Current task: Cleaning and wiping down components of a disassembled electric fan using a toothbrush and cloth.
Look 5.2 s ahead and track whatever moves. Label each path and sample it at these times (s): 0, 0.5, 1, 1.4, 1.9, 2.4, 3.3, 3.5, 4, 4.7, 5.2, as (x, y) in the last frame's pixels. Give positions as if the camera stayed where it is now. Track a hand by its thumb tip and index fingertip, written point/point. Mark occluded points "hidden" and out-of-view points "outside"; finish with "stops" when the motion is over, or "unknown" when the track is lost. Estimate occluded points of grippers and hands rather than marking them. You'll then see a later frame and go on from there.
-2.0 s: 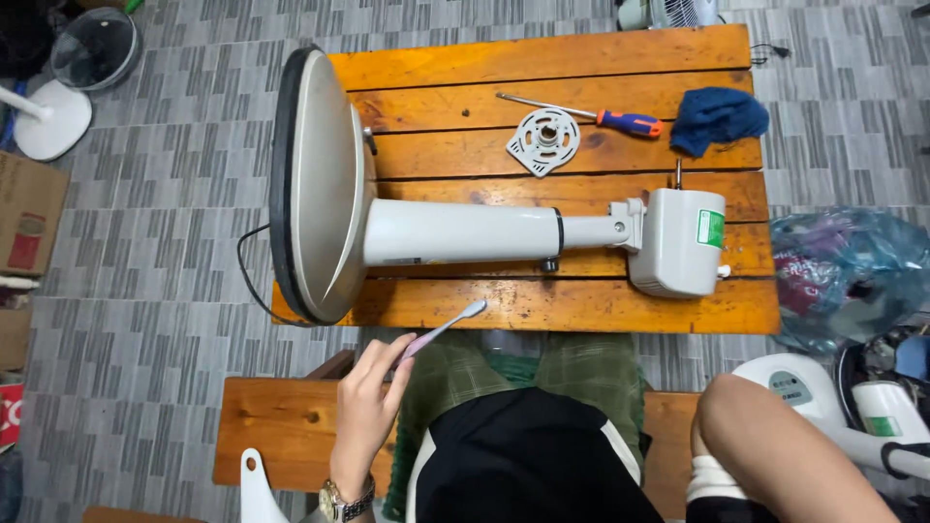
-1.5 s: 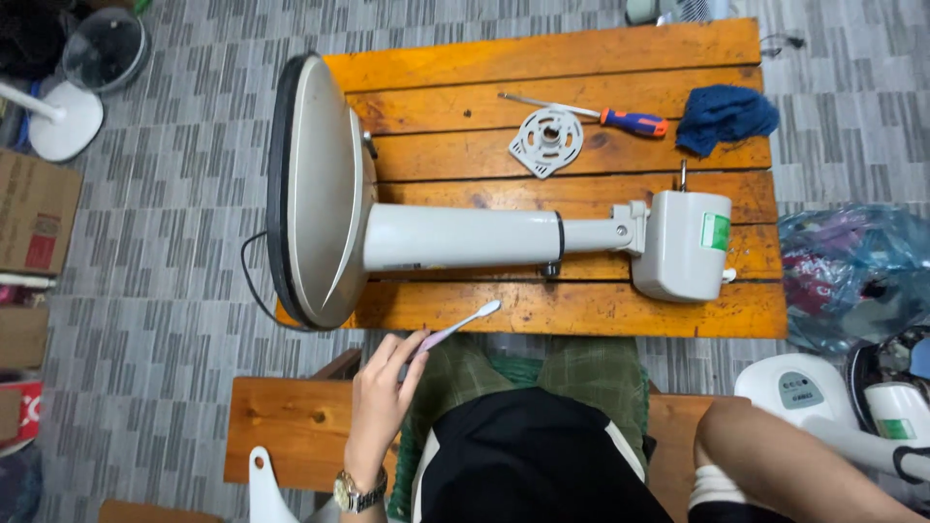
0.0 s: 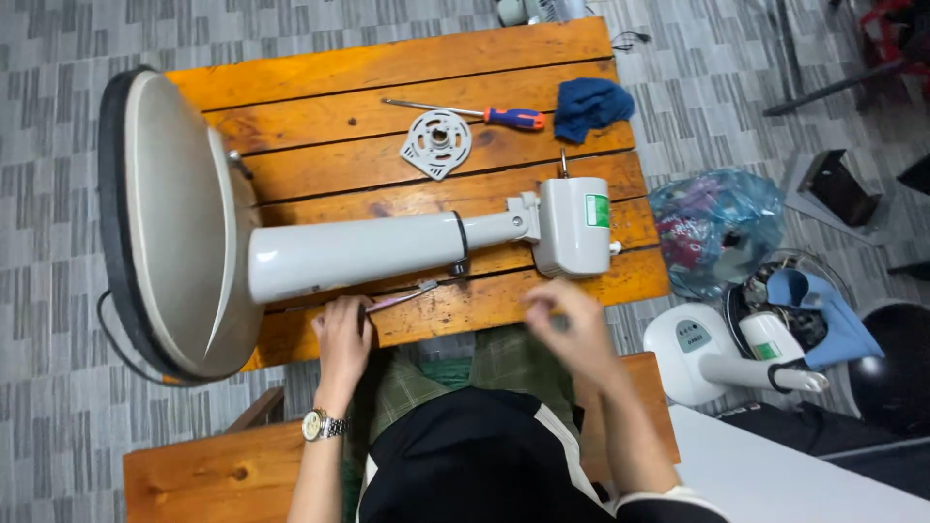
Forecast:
pink and white toothbrush: (398, 299) (387, 315) stops
dark blue cloth: (590, 106) (590, 106) (576, 100) (455, 103) (40, 173) (31, 200) (75, 295) (56, 233) (79, 253) (140, 182) (118, 258)
left hand: (365, 321)/(370, 309) (385, 369)/(377, 356) (380, 383)/(380, 372) (248, 382)/(233, 376) (199, 364)/(150, 355) (203, 366)/(157, 357) (191, 368)/(152, 363) (200, 364)/(161, 360) (201, 366)/(161, 358) (202, 370)/(162, 359) (205, 373)/(159, 363)
right hand: (527, 307)/(525, 296) (618, 123)/(636, 65) (642, 68)/(644, 54) (607, 25)/(604, 12) (191, 88)/(171, 59) (164, 147)/(161, 129) (171, 231)/(172, 225) (144, 131)/(147, 129) (164, 156)/(163, 150) (180, 97)/(178, 91) (224, 214)/(223, 210)

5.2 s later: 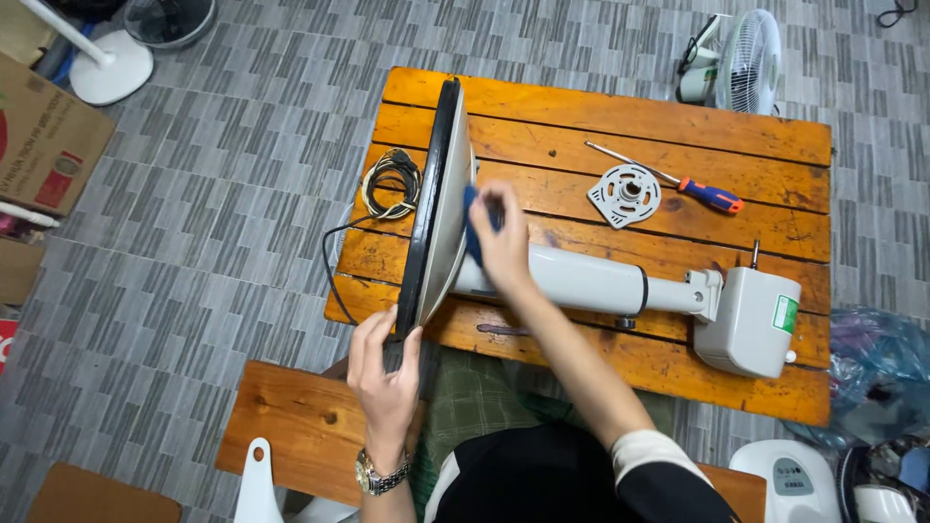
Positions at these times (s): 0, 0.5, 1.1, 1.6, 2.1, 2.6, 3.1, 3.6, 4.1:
dark blue cloth: (477, 222) (486, 179) (493, 179) (491, 209) (477, 224) (464, 250) (450, 284) (427, 354) (441, 312)
right hand: (472, 203)/(473, 200) (478, 101)/(476, 96) (482, 121)/(481, 123) (470, 199)/(467, 198) (466, 206)/(469, 206) (456, 223)/(458, 224) (444, 260)/(446, 260) (427, 331)/(435, 329) (446, 286)/(450, 288)

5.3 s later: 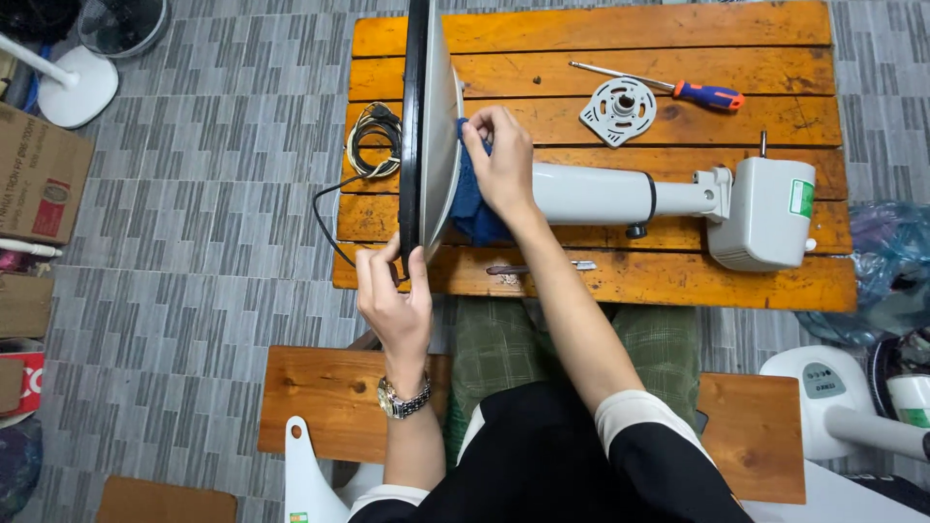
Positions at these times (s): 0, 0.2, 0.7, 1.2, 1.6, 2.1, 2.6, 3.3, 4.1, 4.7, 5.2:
dark blue cloth: (469, 192) (454, 229) (465, 224) (442, 283) (449, 288) (446, 272) (443, 274) (449, 260) (444, 269) (458, 242) (440, 273)
right hand: (466, 129)/(471, 134) (454, 191)/(457, 193) (462, 176)/(467, 178) (439, 253)/(443, 255) (457, 262)/(460, 257) (450, 251)/(456, 247) (445, 253)/(450, 253) (447, 244)/(450, 245) (444, 251)/(447, 254) (457, 215)/(458, 214) (442, 252)/(445, 251)

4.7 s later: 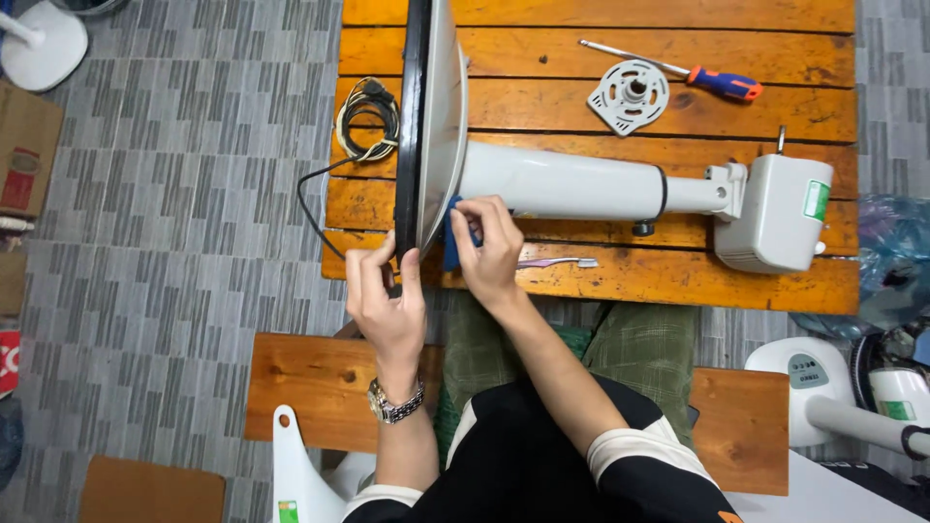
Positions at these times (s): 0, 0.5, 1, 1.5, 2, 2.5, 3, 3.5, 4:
dark blue cloth: (453, 238) (433, 269) (453, 251) (454, 261) (444, 263) (463, 261) (449, 255) (439, 266) (429, 278)
right hand: (453, 209)/(455, 209) (436, 247)/(439, 246) (431, 268)/(428, 268) (471, 221)/(473, 206) (455, 236)/(455, 231) (462, 217)/(461, 218) (431, 264)/(433, 264) (431, 257)/(435, 259) (426, 249)/(430, 251)

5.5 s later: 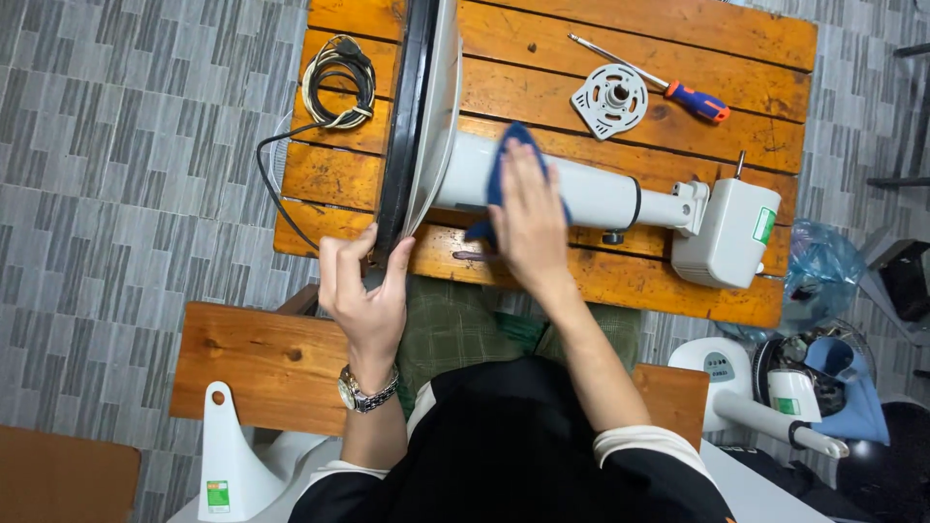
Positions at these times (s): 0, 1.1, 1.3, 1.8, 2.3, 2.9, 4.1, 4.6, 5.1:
dark blue cloth: (509, 182) (510, 189) (481, 183) (518, 193) (579, 207) (528, 183) (574, 201) (551, 190) (560, 200)
right hand: (492, 197)/(503, 154) (487, 200)/(494, 163) (445, 189)/(453, 145) (529, 161)/(532, 142) (595, 166)/(592, 167) (464, 145)/(465, 126) (532, 146)/(543, 173) (472, 180)/(476, 136) (542, 205)/(545, 166)

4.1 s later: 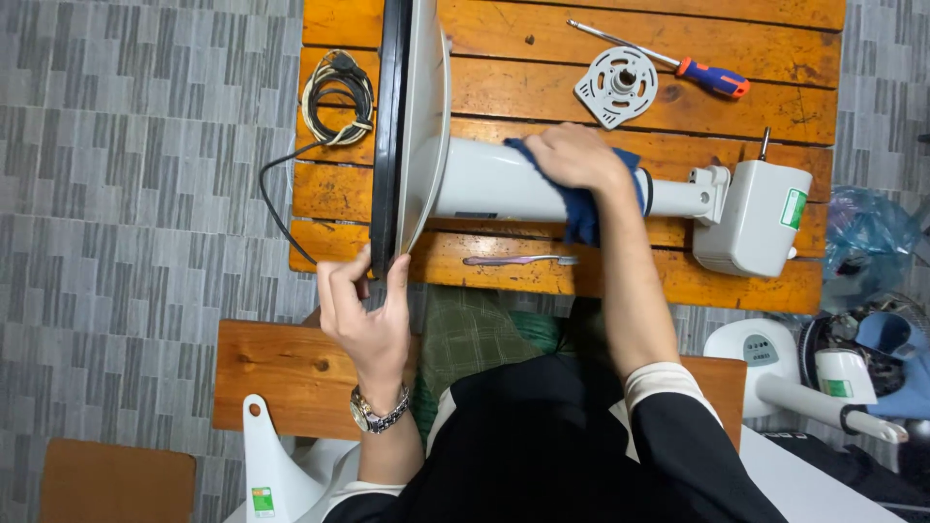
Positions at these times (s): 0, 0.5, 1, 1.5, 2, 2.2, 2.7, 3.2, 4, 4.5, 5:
dark blue cloth: (578, 195) (547, 189) (559, 197) (523, 212) (498, 203) (510, 208) (477, 185) (591, 210) (595, 227) (586, 229) (585, 230)
right hand: (528, 142)/(545, 167) (464, 185)/(465, 140) (541, 203)/(541, 163) (490, 241)/(478, 214) (480, 223)/(474, 185) (485, 237)/(478, 201) (475, 169)/(491, 131) (604, 197)/(609, 167) (608, 224)/(630, 191) (598, 198)/(628, 166) (594, 207)/(628, 172)

